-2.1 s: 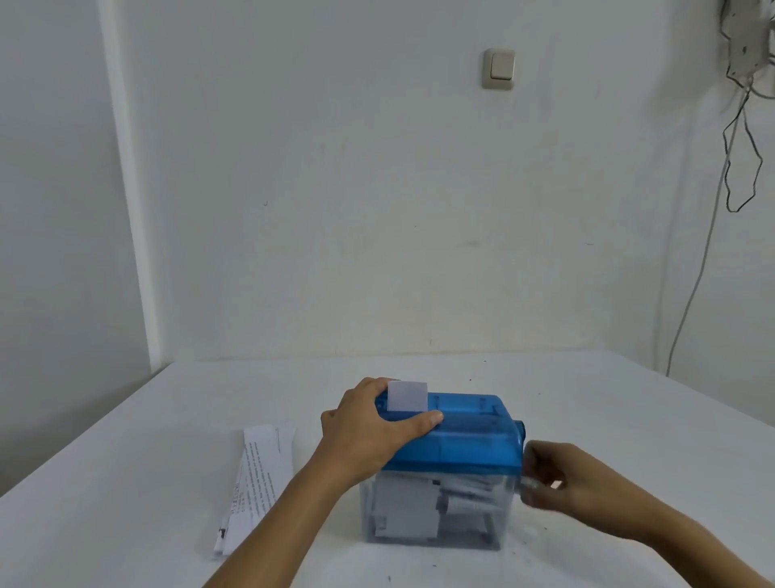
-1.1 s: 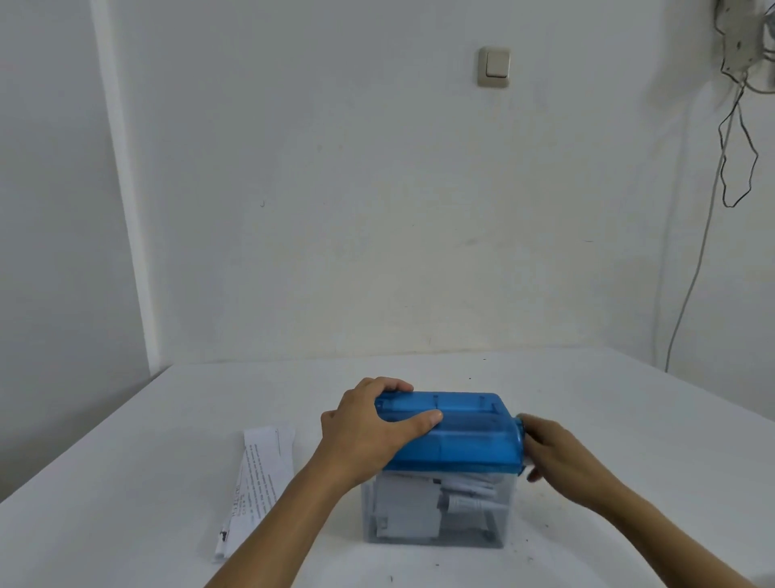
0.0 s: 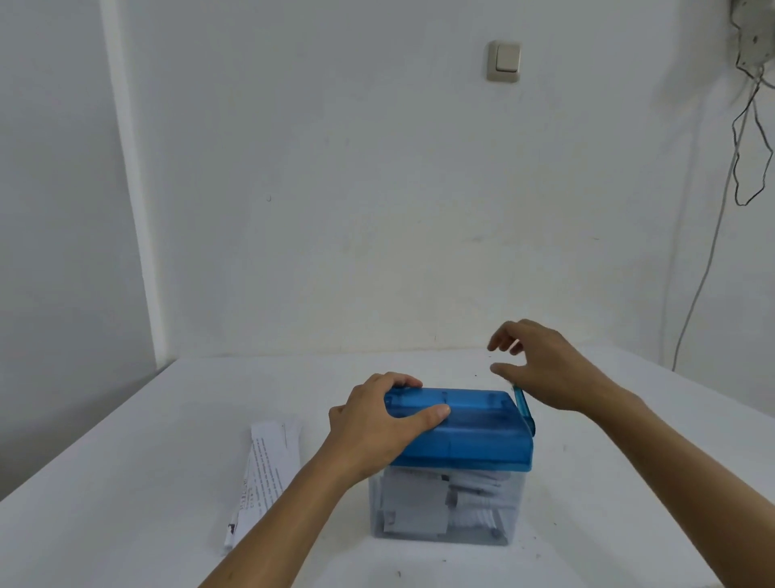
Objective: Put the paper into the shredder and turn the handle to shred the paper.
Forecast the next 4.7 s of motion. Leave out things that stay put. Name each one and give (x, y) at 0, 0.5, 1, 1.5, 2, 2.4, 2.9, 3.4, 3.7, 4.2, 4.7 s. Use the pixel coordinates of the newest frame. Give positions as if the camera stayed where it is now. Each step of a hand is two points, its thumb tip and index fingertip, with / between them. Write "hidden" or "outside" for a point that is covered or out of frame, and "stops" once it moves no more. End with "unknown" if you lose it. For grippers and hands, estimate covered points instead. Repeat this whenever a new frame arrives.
shredder crank handle: (522, 402) (522, 402) (522, 402) (522, 402) (522, 402) (522, 402) (522, 402) (522, 402) (522, 402) (522, 418) (524, 427)
paper strips with printed lines: (265, 479) (265, 479) (262, 475) (285, 469) (262, 422) (314, 371) (480, 362) (497, 386) (500, 391) (502, 391) (506, 386)
left hand: (448, 402)/(423, 386) (278, 362)/(302, 374) (239, 483)/(251, 458) (245, 478)/(253, 453) (247, 438)/(265, 468) (308, 352)/(328, 355) (464, 379)/(466, 367) (463, 399)/(462, 388) (466, 396)/(457, 401) (467, 399)/(451, 402) (503, 421)/(464, 384)
right hand: (486, 367)/(489, 351) (336, 358)/(335, 345) (248, 487)/(293, 460) (280, 480)/(311, 438) (276, 426)/(273, 421) (331, 364)/(321, 368) (477, 369)/(475, 350) (483, 401)/(493, 399) (489, 393)/(496, 394) (512, 456)/(506, 393) (491, 469)/(485, 432)

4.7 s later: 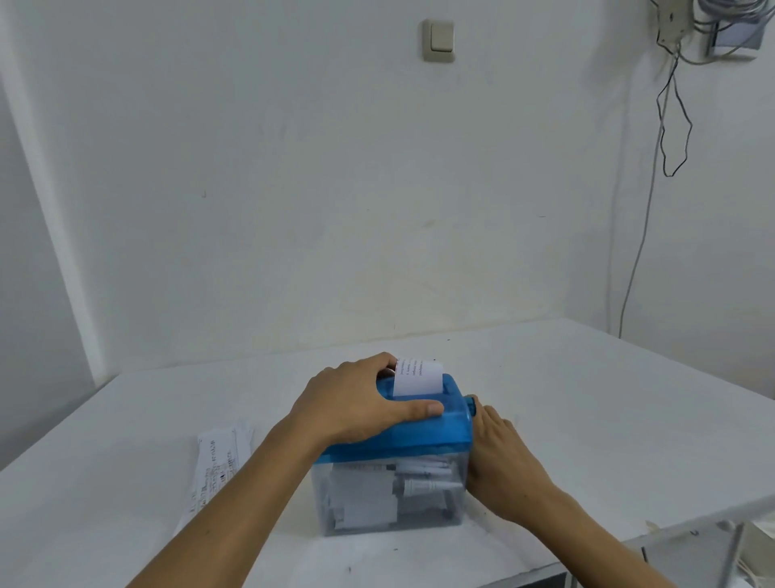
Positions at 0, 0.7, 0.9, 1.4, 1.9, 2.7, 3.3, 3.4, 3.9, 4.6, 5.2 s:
shredder crank handle: (471, 406) (482, 406) (471, 383) (474, 406) (483, 428) (467, 396) (478, 455) (483, 448) (471, 400) (475, 410) (470, 396)
left hand: (441, 403)/(408, 371) (440, 405)/(411, 384) (440, 406)/(409, 368) (441, 402)/(410, 377) (441, 401)/(412, 369) (445, 414)/(412, 371) (453, 422)/(417, 374) (452, 424)/(417, 373) (451, 422)/(416, 381) stops
right hand: (441, 451)/(434, 416) (485, 445)/(512, 431) (447, 373)/(478, 371) (452, 401)/(456, 428) (478, 456)/(510, 462) (449, 360)/(457, 383) (470, 486)/(496, 489) (477, 481)/(509, 478) (448, 373)/(455, 384) (478, 402)/(495, 427) (447, 379)/(459, 402)

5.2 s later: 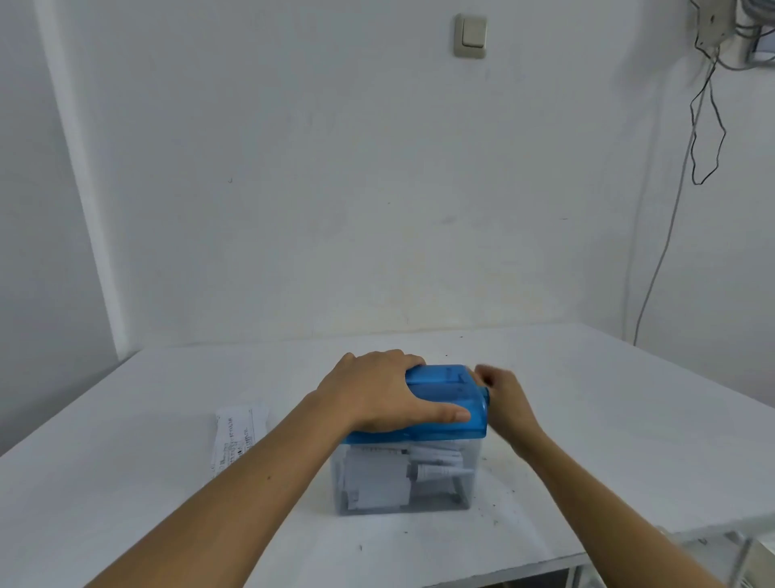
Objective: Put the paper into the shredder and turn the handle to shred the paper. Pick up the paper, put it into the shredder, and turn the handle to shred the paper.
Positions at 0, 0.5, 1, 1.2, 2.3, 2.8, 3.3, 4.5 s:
shredder crank handle: (486, 390) (500, 398) (480, 382) stops
paper strips with dense handwriting: (237, 440) (237, 440) (237, 440) (237, 440) (237, 440) (236, 459) (217, 440) (235, 443)
left hand: (467, 409)/(429, 372) (470, 410)/(431, 372) (466, 400)/(426, 376) (422, 325)/(402, 335) (209, 464)/(217, 431) (208, 465)/(217, 435) (206, 464)/(219, 438) (221, 442)/(207, 470)
right hand: (462, 373)/(473, 396) (507, 374)/(518, 425) (455, 353)/(467, 350) (435, 329)/(439, 326) (221, 468)/(266, 444) (240, 462)/(268, 429) (258, 447)/(267, 441) (267, 434)/(265, 433)

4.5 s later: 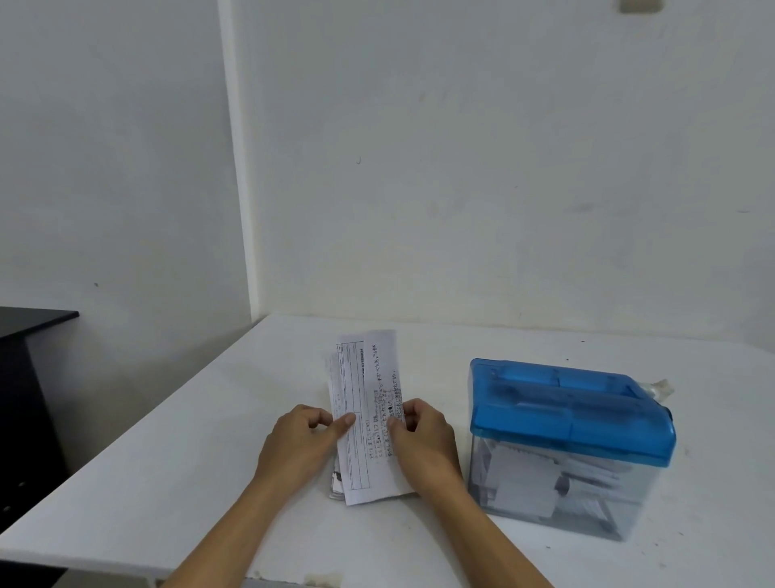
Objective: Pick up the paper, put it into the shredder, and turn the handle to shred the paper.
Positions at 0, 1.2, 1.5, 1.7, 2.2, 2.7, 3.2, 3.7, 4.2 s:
shredder crank handle: (653, 393) (653, 393) (653, 393) (653, 393) (653, 393) (653, 393) (663, 425) (699, 469) (655, 389)
paper strips with dense handwriting: (372, 416) (506, 237) (546, 308) (559, 340) (567, 345) (572, 346) (575, 352) stops
left hand: (353, 411)/(339, 435) (485, 258)/(494, 255) (521, 341)/(519, 330) (520, 355)/(512, 369) (528, 364)/(515, 364) (526, 363)/(510, 373) (547, 373)/(517, 361) (567, 388)/(527, 351) (572, 391)/(534, 354)
right hand: (394, 411)/(390, 410) (497, 307)/(485, 313) (537, 343)/(538, 354) (537, 359)/(544, 372) (543, 369)/(549, 378) (695, 415)/(638, 376) (615, 463)/(600, 432) (687, 521)/(738, 517) (637, 363)/(646, 369)

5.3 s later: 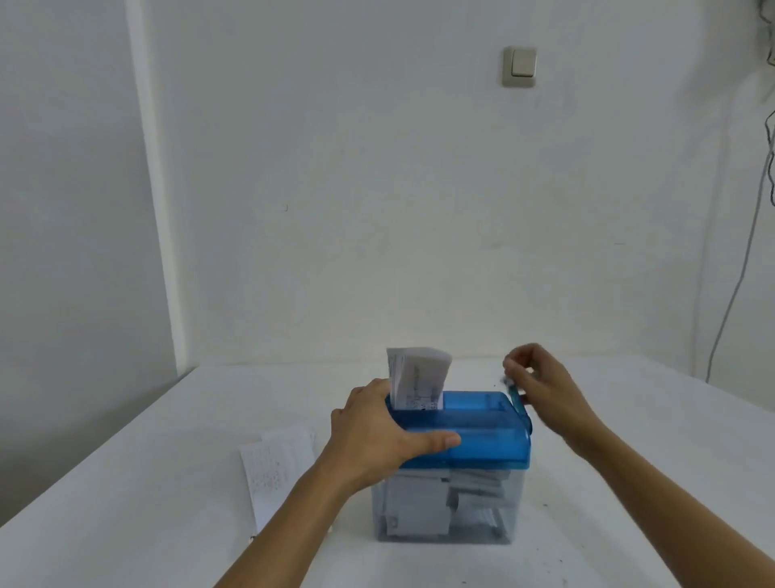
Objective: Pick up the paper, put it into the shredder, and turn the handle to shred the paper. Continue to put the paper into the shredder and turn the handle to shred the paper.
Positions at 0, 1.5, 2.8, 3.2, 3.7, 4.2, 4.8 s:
shredder crank handle: (515, 398) (550, 488) (541, 395) (522, 406) stops
left hand: (463, 440)/(411, 383) (466, 443)/(421, 392) (467, 442)/(424, 390) (463, 429)/(420, 386) (256, 376)/(271, 378) (233, 486)/(237, 456) (251, 476)/(253, 467)
right hand: (506, 361)/(506, 365) (544, 465)/(576, 519) (539, 385)/(549, 382) (494, 382)/(489, 377) (317, 386)/(301, 384) (258, 509)/(309, 476) (310, 478)/(319, 449)

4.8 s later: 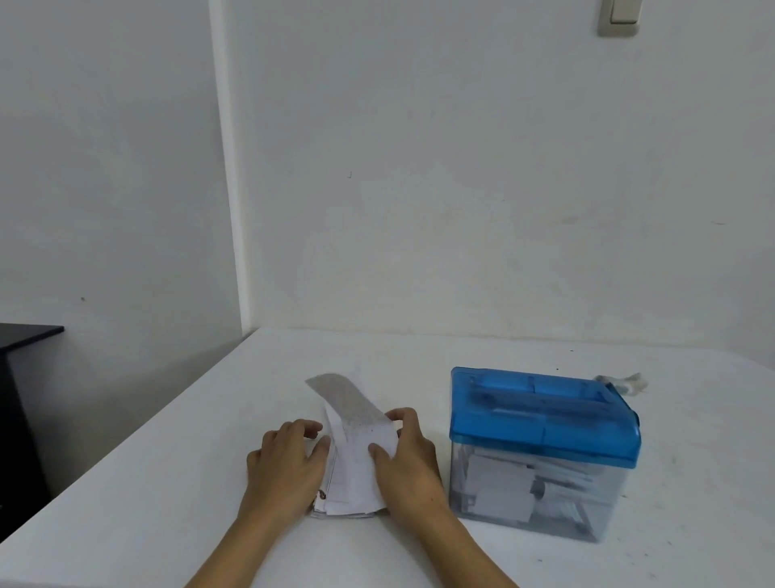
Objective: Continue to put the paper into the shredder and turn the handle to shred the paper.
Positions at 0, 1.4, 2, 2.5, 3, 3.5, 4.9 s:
shredder crank handle: (614, 387) (614, 387) hidden hidden hidden (628, 422) (622, 390)
paper strips with faint writing: (357, 436) (355, 398) (507, 282) (518, 360) (519, 367) (514, 370) (526, 357)
left hand: (321, 433)/(322, 425) (349, 394)/(358, 374) (480, 308)/(483, 308) (495, 367)/(491, 359) (499, 368)/(489, 372) (494, 370)/(488, 371) (566, 405)/(514, 366)
right hand: (378, 440)/(386, 414) (356, 395)/(355, 364) (507, 334)/(511, 340) (520, 367)/(519, 362) (583, 353)/(563, 350) (589, 454)/(565, 412) (589, 361)/(608, 364)

